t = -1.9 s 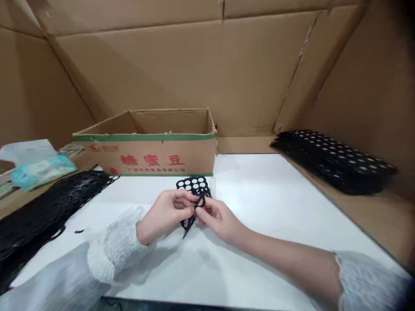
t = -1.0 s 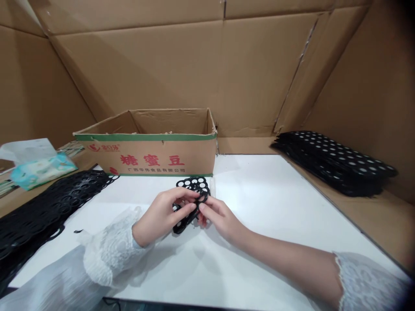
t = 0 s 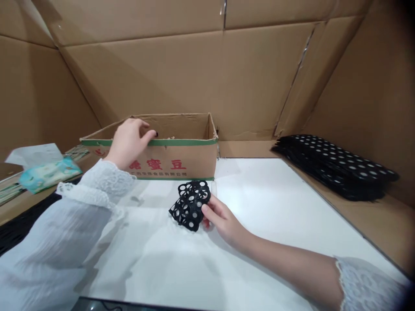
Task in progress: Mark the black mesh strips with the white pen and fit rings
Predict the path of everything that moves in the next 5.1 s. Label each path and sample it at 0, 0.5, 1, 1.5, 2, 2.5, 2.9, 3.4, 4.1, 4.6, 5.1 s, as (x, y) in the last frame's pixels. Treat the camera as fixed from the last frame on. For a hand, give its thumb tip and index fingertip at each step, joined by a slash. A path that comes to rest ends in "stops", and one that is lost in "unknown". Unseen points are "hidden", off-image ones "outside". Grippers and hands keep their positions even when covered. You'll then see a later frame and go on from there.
black perforated mesh strip: (191, 205) (193, 210) (193, 211) (190, 210) (191, 207) (189, 212) (195, 214) (195, 214) (204, 199) (195, 210) (197, 209)
white pen: (215, 187) (215, 187) (215, 187) (217, 190) (218, 192) (204, 202) (209, 208) (204, 210) (197, 205) (200, 201) (225, 187)
left hand: (154, 131)/(150, 126) (197, 207)/(198, 212) (197, 206)/(189, 215) (190, 195)/(195, 199) (188, 191)/(187, 197) (193, 198)/(191, 203) (193, 202)/(191, 207) (195, 202)/(188, 209) (193, 209)/(192, 216) (185, 194)/(185, 198) (191, 194)/(189, 201)
right hand: (203, 205)/(201, 209) (205, 200)/(208, 208) (201, 210)/(201, 208) (209, 200)/(210, 198) (230, 198)/(224, 194) (207, 205)/(212, 209) (211, 211)/(219, 214) (208, 213)/(214, 219) (207, 215)/(201, 215) (207, 205)/(206, 207) (224, 187)/(229, 188)

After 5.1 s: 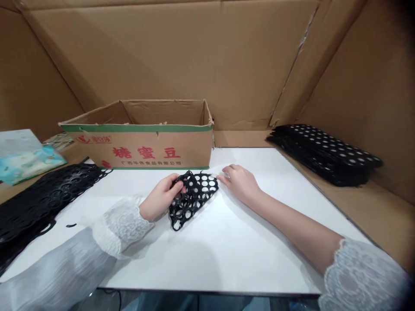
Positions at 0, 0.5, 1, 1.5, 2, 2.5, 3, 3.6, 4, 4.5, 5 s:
black perforated mesh strip: (192, 197) (193, 209) (196, 207) (198, 205) (188, 193) (184, 205) stops
white pen: (220, 175) (229, 178) stops
left hand: (185, 182)/(184, 189) (190, 195)/(193, 193) (191, 197)/(188, 197) (188, 193)/(187, 187) (175, 173)/(180, 172) (181, 179)/(186, 180) (190, 189)/(194, 187) (187, 183)/(185, 186) (185, 184)/(186, 180) (184, 181)/(185, 180) (181, 185)/(186, 180)
right hand: (219, 175)/(224, 176) (199, 195)/(201, 195) (205, 186)/(206, 188) (228, 110)/(229, 114) (203, 107)/(196, 107) (182, 187)/(183, 179) (188, 179)/(182, 188) (188, 183)/(182, 178) (189, 185)/(190, 178) (191, 180)/(190, 182) (189, 182)/(189, 185)

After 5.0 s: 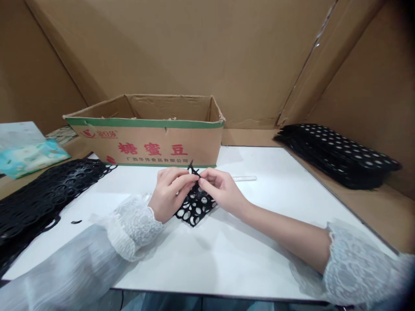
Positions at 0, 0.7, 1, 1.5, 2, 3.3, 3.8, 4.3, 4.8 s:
black perforated mesh strip: (196, 202) (199, 203) (199, 207) (201, 202) (202, 204) (199, 208) (203, 205) (204, 204) (205, 202)
left hand: (190, 183)/(196, 179) (186, 187)/(192, 188) (181, 184)/(179, 186) (191, 187)/(193, 186) (192, 190)/(197, 184) (193, 186)/(195, 182) (192, 188)/(195, 186) (192, 194)/(198, 189) (191, 192)/(194, 192)
right hand: (200, 180)/(199, 184) (200, 176)/(202, 182) (200, 175)/(200, 178) (201, 177)/(193, 175) (201, 177)/(213, 176) (200, 184)/(199, 176) (198, 182)/(200, 192) (197, 184)/(200, 194) (202, 178)/(206, 187)

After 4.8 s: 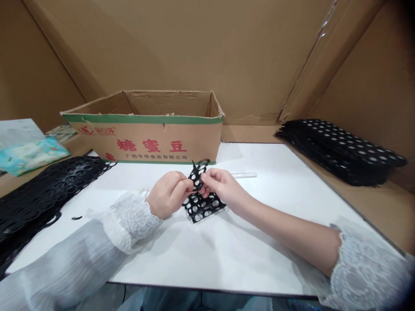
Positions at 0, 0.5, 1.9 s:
black perforated mesh strip: (203, 199) (207, 195) (196, 190)
left hand: (190, 188)/(192, 189) (128, 77)/(121, 67) (177, 191)/(179, 186)
right hand: (201, 175)/(205, 184) (231, 174)/(231, 179) (232, 162)/(235, 156)

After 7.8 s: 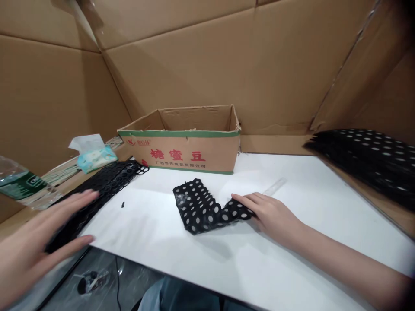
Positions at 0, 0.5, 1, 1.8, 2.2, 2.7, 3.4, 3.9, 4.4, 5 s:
black perforated mesh strip: (207, 210) (226, 186) (220, 192) (229, 203) (229, 204) (225, 205) (248, 187) (242, 193) stops
white pen: (275, 187) (275, 187) (275, 187) (262, 182) (277, 181) (282, 183) hidden (292, 138) hidden hidden
open cardboard box with green trim: (181, 143) (181, 143) (181, 143) (181, 143) (181, 143) (181, 143) (181, 143) (181, 143) (176, 138) (171, 137)
right hand: (256, 211)/(235, 197) (265, 192)/(259, 189) (257, 193)/(256, 193) (270, 180)/(267, 184) (272, 180)/(277, 177) (284, 181)/(276, 185) (260, 146)/(264, 156) (287, 178)/(284, 181) (284, 184)/(283, 188) (284, 185)/(283, 189)

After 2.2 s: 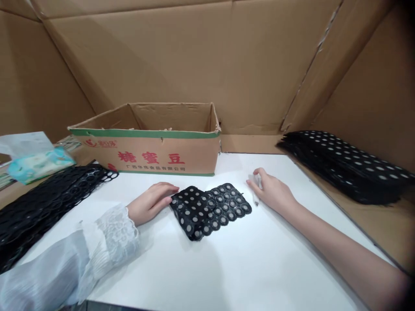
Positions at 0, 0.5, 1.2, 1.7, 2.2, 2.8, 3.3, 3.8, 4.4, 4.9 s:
black perforated mesh strip: (210, 211) (206, 213) (229, 196) (223, 196) (222, 196) (222, 196) (222, 196) (222, 196) (224, 197) (219, 195)
white pen: (257, 186) (262, 189) hidden (271, 142) hidden hidden hidden (267, 154) (266, 149) (301, 170)
open cardboard box with green trim: (150, 143) (150, 143) (150, 143) (150, 143) (149, 138) (142, 137) (148, 129) (145, 123) stops
left hand: (171, 200)/(179, 192) (173, 210)/(182, 196) (189, 223)/(196, 202) (166, 190)/(168, 187) (155, 152)/(153, 140) (142, 175)/(141, 167) (150, 157)/(147, 141) (163, 178)/(181, 170) (174, 193)/(176, 186) (170, 212)/(176, 205)
right hand: (251, 180)/(255, 176) (262, 182)/(254, 185) (241, 152)/(246, 162) (264, 179)/(262, 182) (262, 184)/(260, 188) (261, 185)/(260, 189) (260, 184)/(260, 189) (261, 184)/(259, 187) (269, 176)/(274, 189) (312, 192)/(304, 193)

